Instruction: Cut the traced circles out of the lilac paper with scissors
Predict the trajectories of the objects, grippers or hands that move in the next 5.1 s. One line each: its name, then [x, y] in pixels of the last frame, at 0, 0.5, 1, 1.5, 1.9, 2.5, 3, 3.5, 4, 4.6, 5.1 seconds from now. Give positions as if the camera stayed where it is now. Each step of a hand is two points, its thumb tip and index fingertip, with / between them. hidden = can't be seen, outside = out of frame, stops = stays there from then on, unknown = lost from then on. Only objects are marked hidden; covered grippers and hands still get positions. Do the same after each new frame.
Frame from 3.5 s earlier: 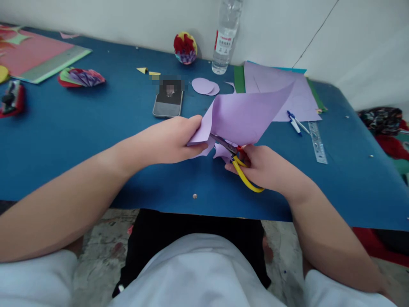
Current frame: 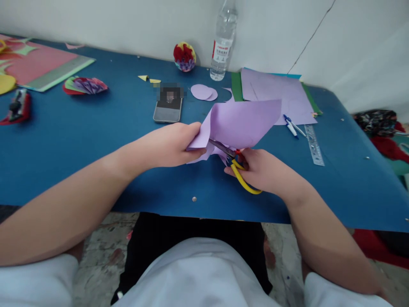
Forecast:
yellow and red handled scissors: [236, 161] [236, 162] [237, 157] [238, 157] [238, 154] [238, 152] stops
lilac paper sheet with traced circles: [235, 125] [237, 125] [240, 119] [233, 115] [229, 106] [227, 104] [228, 104] [231, 105] [229, 106] [231, 107] [231, 109]
left hand: [206, 150]/[197, 145] [205, 150]/[195, 147] [207, 135]/[199, 140] [204, 127]/[209, 120] [209, 126]/[210, 114] [213, 125]/[212, 114] [212, 125]/[213, 112] [210, 122]/[210, 120] [209, 118]/[206, 121] [205, 115]/[203, 120] [203, 110]/[203, 114]
right hand: [225, 169]/[239, 165] [228, 170]/[239, 165] [225, 162]/[242, 162] [222, 165]/[243, 166] [223, 160]/[235, 167] [228, 153]/[235, 165] [228, 154]/[238, 166] [225, 157]/[241, 166] [224, 158]/[243, 166] stops

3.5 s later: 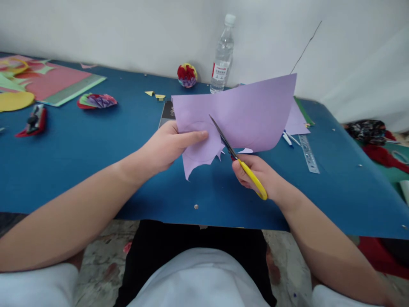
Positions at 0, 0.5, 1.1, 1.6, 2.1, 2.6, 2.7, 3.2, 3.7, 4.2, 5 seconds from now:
yellow and red handled scissors: [237, 159] [237, 158] [236, 158] [236, 159] [237, 161] [236, 161] [236, 161] [236, 160] [236, 160] [244, 152] [240, 155]
lilac paper sheet with traced circles: [230, 119] [228, 121] [230, 121] [230, 123] [231, 125] [228, 128] [229, 128] [225, 127] [224, 126] [237, 113] [224, 117]
left hand: [212, 134]/[211, 132] [211, 131]/[208, 133] [207, 128]/[205, 132] [205, 124]/[205, 127] [210, 131]/[209, 134] [212, 134]/[209, 138] [212, 134]/[209, 138] [210, 131]/[207, 136] [208, 129]/[204, 135] [193, 103]/[180, 117] [214, 133]/[202, 146]
right hand: [225, 165]/[241, 174] [224, 166]/[242, 174] [224, 169]/[242, 175] [223, 168]/[241, 176] [227, 164]/[238, 174] [224, 166]/[238, 174] [224, 167]/[238, 174] [225, 167]/[239, 175] [225, 167]/[242, 176] [233, 155]/[242, 170] [230, 157]/[236, 168]

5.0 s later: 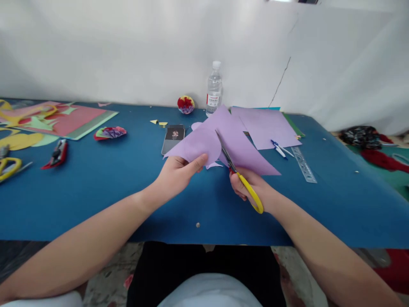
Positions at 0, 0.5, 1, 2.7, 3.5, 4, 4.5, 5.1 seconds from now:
lilac paper sheet with traced circles: [218, 141] [218, 144] [216, 144] [216, 147] [214, 145] [213, 144] [210, 143] [207, 142]

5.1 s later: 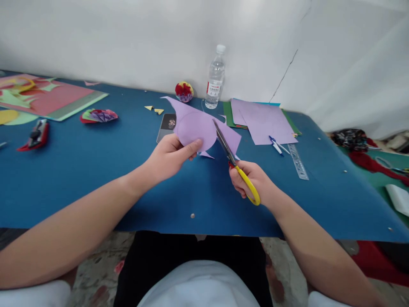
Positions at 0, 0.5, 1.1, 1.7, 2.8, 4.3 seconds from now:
lilac paper sheet with traced circles: [206, 131] [210, 138] [210, 142] [209, 140] stops
left hand: [207, 143]/[194, 156] [210, 156]/[191, 167] [214, 159]/[195, 169] [211, 156]/[194, 167] [204, 152]/[193, 161] [206, 148]/[195, 158]

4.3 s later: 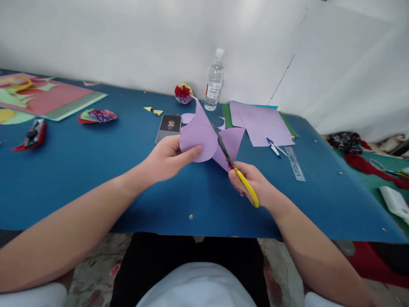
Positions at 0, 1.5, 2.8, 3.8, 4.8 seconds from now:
lilac paper sheet with traced circles: [208, 139] [209, 145] [207, 145] [205, 143] [205, 149]
left hand: [205, 149]/[194, 160] [208, 156]/[193, 168] [207, 155]/[195, 166] [202, 144]/[200, 149] [206, 149]/[204, 152]

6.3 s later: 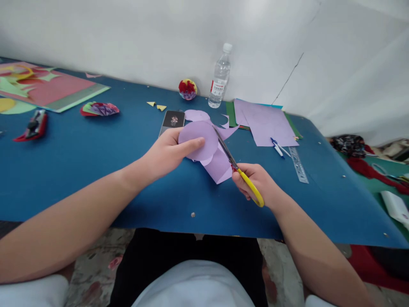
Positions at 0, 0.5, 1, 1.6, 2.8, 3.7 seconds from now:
left hand: [208, 141]/[209, 143] [210, 144]/[210, 145] [214, 146]/[211, 150] [212, 142]/[210, 147] [215, 148]/[212, 149] [214, 143]/[214, 144]

